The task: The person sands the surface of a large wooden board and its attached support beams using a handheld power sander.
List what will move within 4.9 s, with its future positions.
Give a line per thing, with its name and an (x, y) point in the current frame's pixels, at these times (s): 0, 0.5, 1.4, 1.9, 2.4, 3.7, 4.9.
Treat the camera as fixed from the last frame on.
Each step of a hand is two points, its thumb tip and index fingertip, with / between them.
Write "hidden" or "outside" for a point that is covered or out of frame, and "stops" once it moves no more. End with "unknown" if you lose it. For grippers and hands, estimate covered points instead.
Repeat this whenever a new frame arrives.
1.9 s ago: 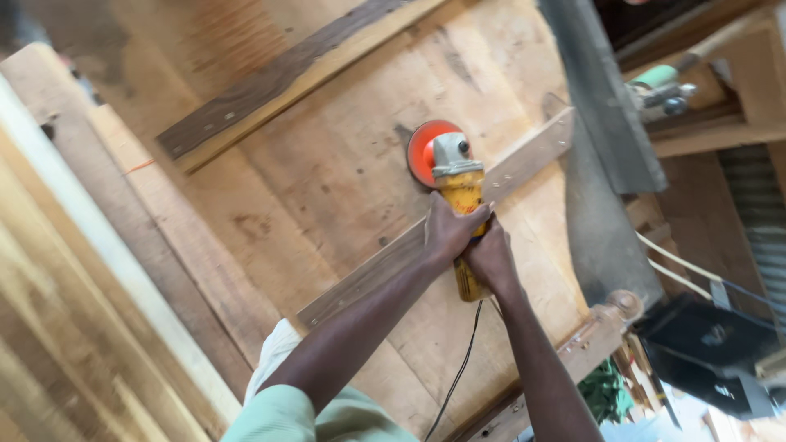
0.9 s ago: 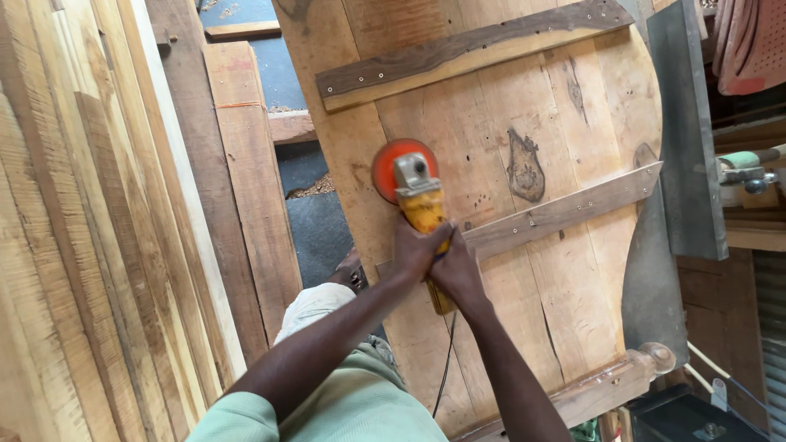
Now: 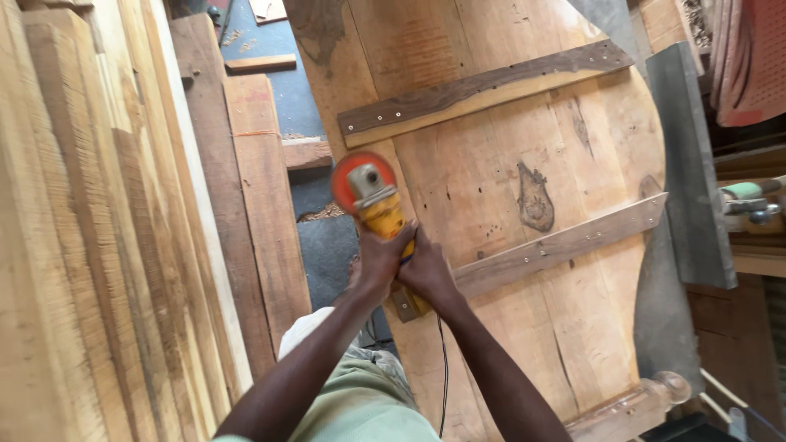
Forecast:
yellow power sander with orange disc: (378, 212) (442, 196) (362, 258) (406, 185) (346, 73) outside outside
left hand: (416, 223)/(399, 218) (466, 216)/(456, 214) (398, 280)/(376, 261) (436, 218)/(402, 192) (376, 86)/(356, 82) outside outside
right hand: (393, 259)/(410, 229) (438, 245)/(456, 223) (367, 309)/(391, 278) (392, 247)/(423, 216) (349, 126)/(377, 106) (333, 26)/(355, 5) (360, 1)/outside

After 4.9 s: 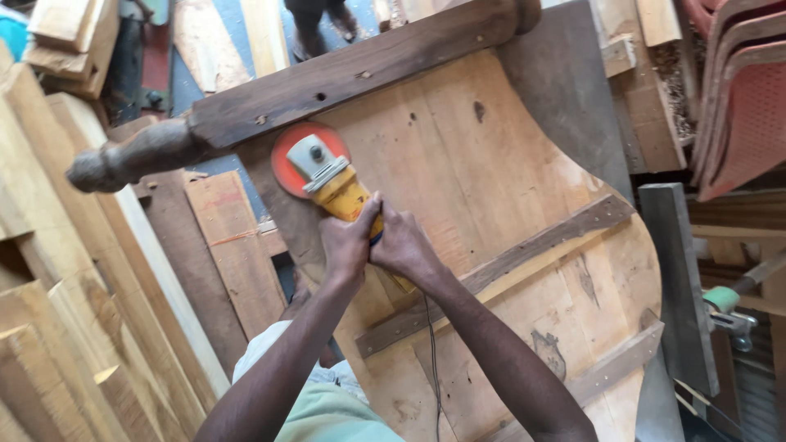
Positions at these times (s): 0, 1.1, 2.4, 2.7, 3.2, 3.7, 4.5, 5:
yellow power sander with orange disc: (338, 193) (528, 114) (525, 187) (418, 208) (382, 264) (374, 256) (388, 206) (394, 197)
left hand: (376, 198)/(373, 205) (556, 134)/(515, 127) (548, 213)/(526, 199) (454, 231)/(436, 224) (423, 282)/(407, 271) (413, 275)/(402, 270) (418, 229)/(405, 220) (426, 217)/(411, 208)
right hand: (366, 238)/(377, 203) (521, 152)/(535, 143) (508, 223)/(519, 211) (421, 256)/(433, 245) (403, 307)/(413, 288) (395, 302)/(408, 275) (387, 256)/(406, 234) (397, 246)/(414, 223)

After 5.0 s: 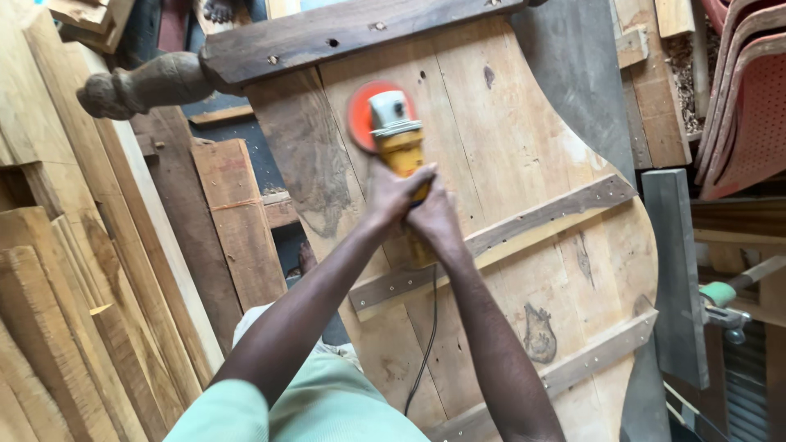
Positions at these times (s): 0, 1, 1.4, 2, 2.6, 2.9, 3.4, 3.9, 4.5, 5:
yellow power sander with orange disc: (399, 149) (441, 224) (365, 264) (428, 256) (399, 273) (466, 243) (415, 269) (429, 251) (446, 252) (385, 282)
left hand: (429, 168)/(414, 161) (461, 247)/(439, 230) (401, 279)/(388, 271) (458, 280)/(438, 267) (436, 293)/(427, 289) (492, 270)/(466, 253) (451, 286)/(425, 270) (460, 273)/(441, 264) (474, 274)/(437, 254) (423, 297)/(408, 285)
right hand: (398, 198)/(417, 180) (428, 268)/(452, 246) (378, 309)/(396, 279) (426, 306)/(446, 280) (409, 317)/(427, 294) (457, 290)/(476, 270) (421, 314)/(443, 285) (430, 295)/(447, 274) (442, 299)/(460, 277) (401, 323)/(417, 294)

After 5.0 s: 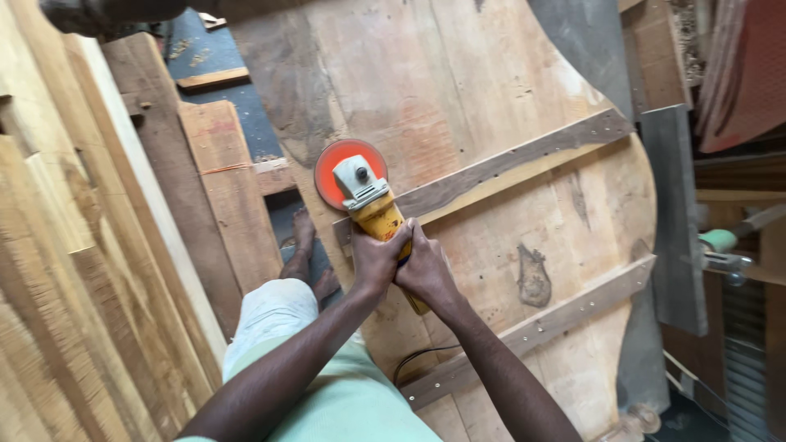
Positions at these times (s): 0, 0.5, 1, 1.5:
yellow power sander with orange disc: (372, 211) (519, 148) (402, 178) (477, 162)
left hand: (410, 223)/(396, 216) (542, 174)/(505, 161) (446, 196)/(427, 188) (508, 182)/(476, 166)
right hand: (389, 254)/(405, 226) (507, 187)/(518, 181) (409, 231)/(427, 210) (464, 209)/(488, 193)

